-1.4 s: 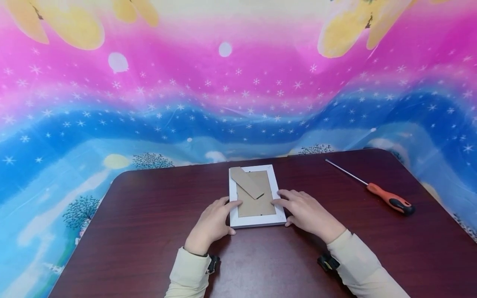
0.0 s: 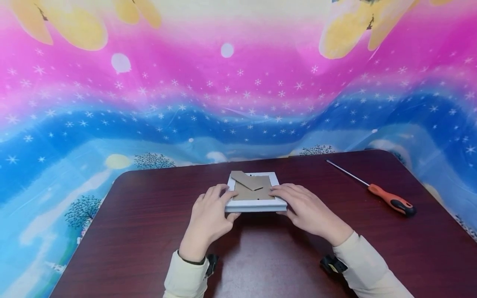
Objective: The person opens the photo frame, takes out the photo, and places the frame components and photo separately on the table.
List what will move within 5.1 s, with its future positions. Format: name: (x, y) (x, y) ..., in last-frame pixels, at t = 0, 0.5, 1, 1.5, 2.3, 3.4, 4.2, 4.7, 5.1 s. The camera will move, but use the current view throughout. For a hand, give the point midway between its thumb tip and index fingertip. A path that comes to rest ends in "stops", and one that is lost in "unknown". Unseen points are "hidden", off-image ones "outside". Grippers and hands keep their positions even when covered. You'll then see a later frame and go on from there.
white photo frame: (255, 191) (255, 195) (259, 199) (263, 199) (265, 203) (264, 188) (265, 197) stops
photo of a plant: hidden hidden hidden hidden (262, 205) (264, 190) (265, 198) stops
left hand: (240, 203) (236, 205) (234, 203) (239, 206) (244, 205) (245, 182) (247, 188) (246, 193) (246, 194)
right hand: (277, 203) (278, 204) (281, 204) (286, 200) (291, 193) (285, 169) (282, 177) (277, 184) (277, 183)

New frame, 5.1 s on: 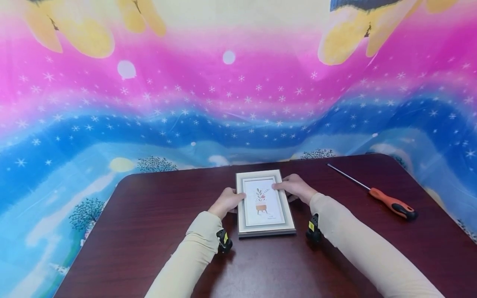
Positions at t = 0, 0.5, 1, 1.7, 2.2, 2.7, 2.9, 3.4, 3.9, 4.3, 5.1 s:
white photo frame: (264, 203) (264, 200) (265, 202) (266, 202) (265, 201) (259, 200) (257, 200) (252, 199) (238, 200) (216, 204) (185, 209)
left hand: (247, 197) (243, 193) (246, 198) (247, 199) (248, 199) (242, 196) (240, 197) (232, 195) (219, 197) (198, 202) (167, 207)
right hand: (278, 187) (280, 184) (279, 186) (284, 182) (280, 187) (277, 183) (277, 182) (275, 183) (279, 187) (291, 193) (300, 198)

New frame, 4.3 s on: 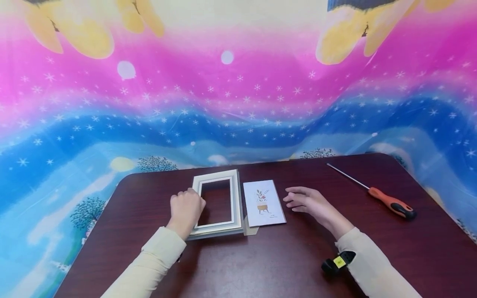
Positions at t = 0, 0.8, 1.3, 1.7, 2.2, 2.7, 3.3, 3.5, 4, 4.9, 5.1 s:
white photo frame: (215, 204) (185, 208) (162, 208) (150, 206) (140, 209) (135, 210) stops
left hand: (197, 201) (166, 207) (142, 211) (129, 211) (120, 216) (115, 217) (115, 217) (115, 218) (117, 217) (119, 205) (131, 201)
right hand: (290, 193) (299, 197) (303, 197) stops

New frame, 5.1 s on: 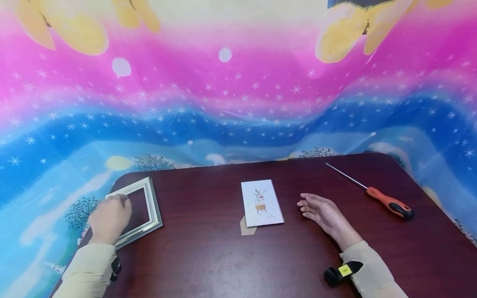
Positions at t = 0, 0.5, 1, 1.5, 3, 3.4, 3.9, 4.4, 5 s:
left hand: (127, 201) (170, 198) (200, 207) (209, 207) (219, 214) stops
right hand: (305, 196) (304, 194) (292, 192) (271, 194) (266, 216) (266, 215) (261, 216) (265, 216) (271, 216)

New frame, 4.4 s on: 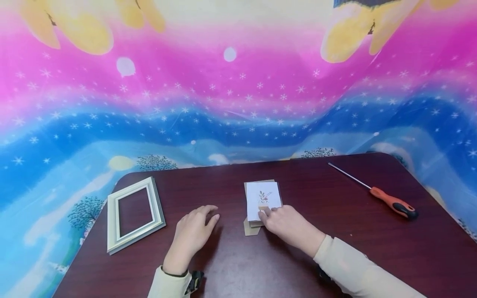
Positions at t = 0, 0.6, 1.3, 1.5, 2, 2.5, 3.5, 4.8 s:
photo of a plant: (264, 200) (266, 203) (266, 204) (266, 204) (266, 204) (266, 201) (266, 200) (253, 189)
clear pane: (265, 200) (268, 202) (280, 199) (281, 199) (282, 199) (289, 196) stops
right hand: (268, 216) (275, 216) (289, 218) (290, 218) (279, 220) (264, 224) (264, 221) (265, 193)

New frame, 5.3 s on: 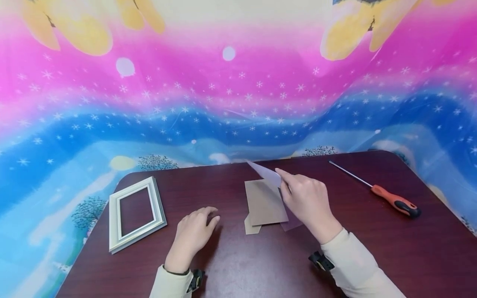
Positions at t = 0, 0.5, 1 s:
photo of a plant: (267, 175) (270, 186) hidden
right hand: (283, 176) (279, 193) unknown

